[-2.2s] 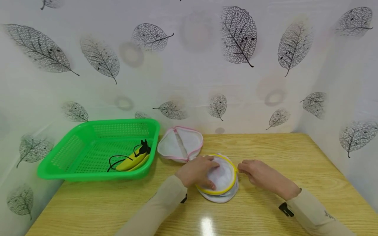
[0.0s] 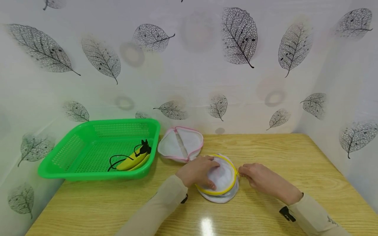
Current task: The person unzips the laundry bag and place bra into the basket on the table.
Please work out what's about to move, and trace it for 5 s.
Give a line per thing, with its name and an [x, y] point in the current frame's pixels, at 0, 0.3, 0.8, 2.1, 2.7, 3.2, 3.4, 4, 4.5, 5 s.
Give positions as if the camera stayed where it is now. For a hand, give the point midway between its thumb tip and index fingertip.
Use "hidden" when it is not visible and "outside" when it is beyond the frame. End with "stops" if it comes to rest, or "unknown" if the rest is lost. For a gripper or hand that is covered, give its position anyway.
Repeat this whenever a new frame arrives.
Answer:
white mesh laundry bag with yellow zipper: [219, 178] [231, 180] [234, 179] [235, 181] [235, 181] [235, 180] [235, 180] [236, 179] [231, 177] [233, 177]
left hand: [218, 178] [225, 181] [224, 184] [224, 180] [224, 180] [224, 181] [224, 182] [227, 180] [234, 179] [233, 180]
right hand: [242, 177] [245, 167] [242, 163] [246, 164] [251, 166] [255, 169] [257, 170] [248, 169] [242, 165] [246, 166]

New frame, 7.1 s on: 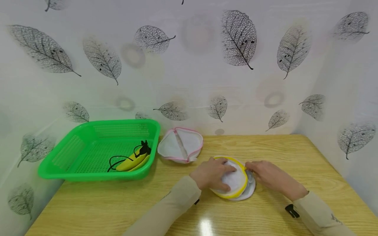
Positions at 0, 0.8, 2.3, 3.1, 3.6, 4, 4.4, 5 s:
left hand: [233, 180] [233, 180] [233, 180] [233, 181] [232, 180] [233, 174] stops
right hand: [251, 173] [253, 174] [254, 177] [256, 181] [258, 184] [252, 179] stops

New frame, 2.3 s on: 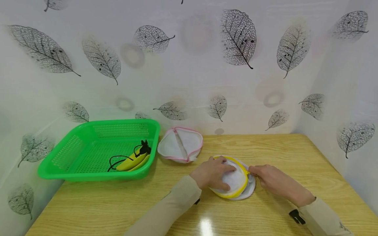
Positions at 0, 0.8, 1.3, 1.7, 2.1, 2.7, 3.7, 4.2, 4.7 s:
left hand: [233, 180] [233, 180] [232, 180] [233, 174] stops

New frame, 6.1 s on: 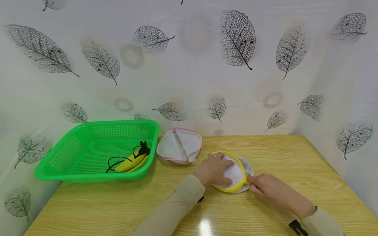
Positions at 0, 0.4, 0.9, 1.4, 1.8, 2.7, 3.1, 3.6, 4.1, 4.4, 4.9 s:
right hand: [251, 187] [251, 186] [256, 172] [254, 174] [255, 175] [256, 178] [257, 180] [258, 183] [258, 187] stops

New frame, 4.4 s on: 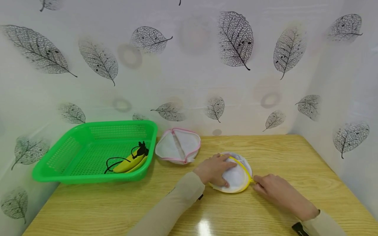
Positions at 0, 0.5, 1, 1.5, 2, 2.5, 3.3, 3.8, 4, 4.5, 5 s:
right hand: [256, 188] [257, 189] [256, 190] [258, 187] [259, 178] [258, 178] [259, 182] [259, 184] stops

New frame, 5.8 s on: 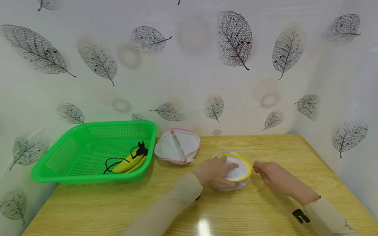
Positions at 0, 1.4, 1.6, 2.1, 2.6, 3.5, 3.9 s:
right hand: [256, 172] [256, 178] [256, 178] [256, 180] [256, 181] [255, 183] [254, 184]

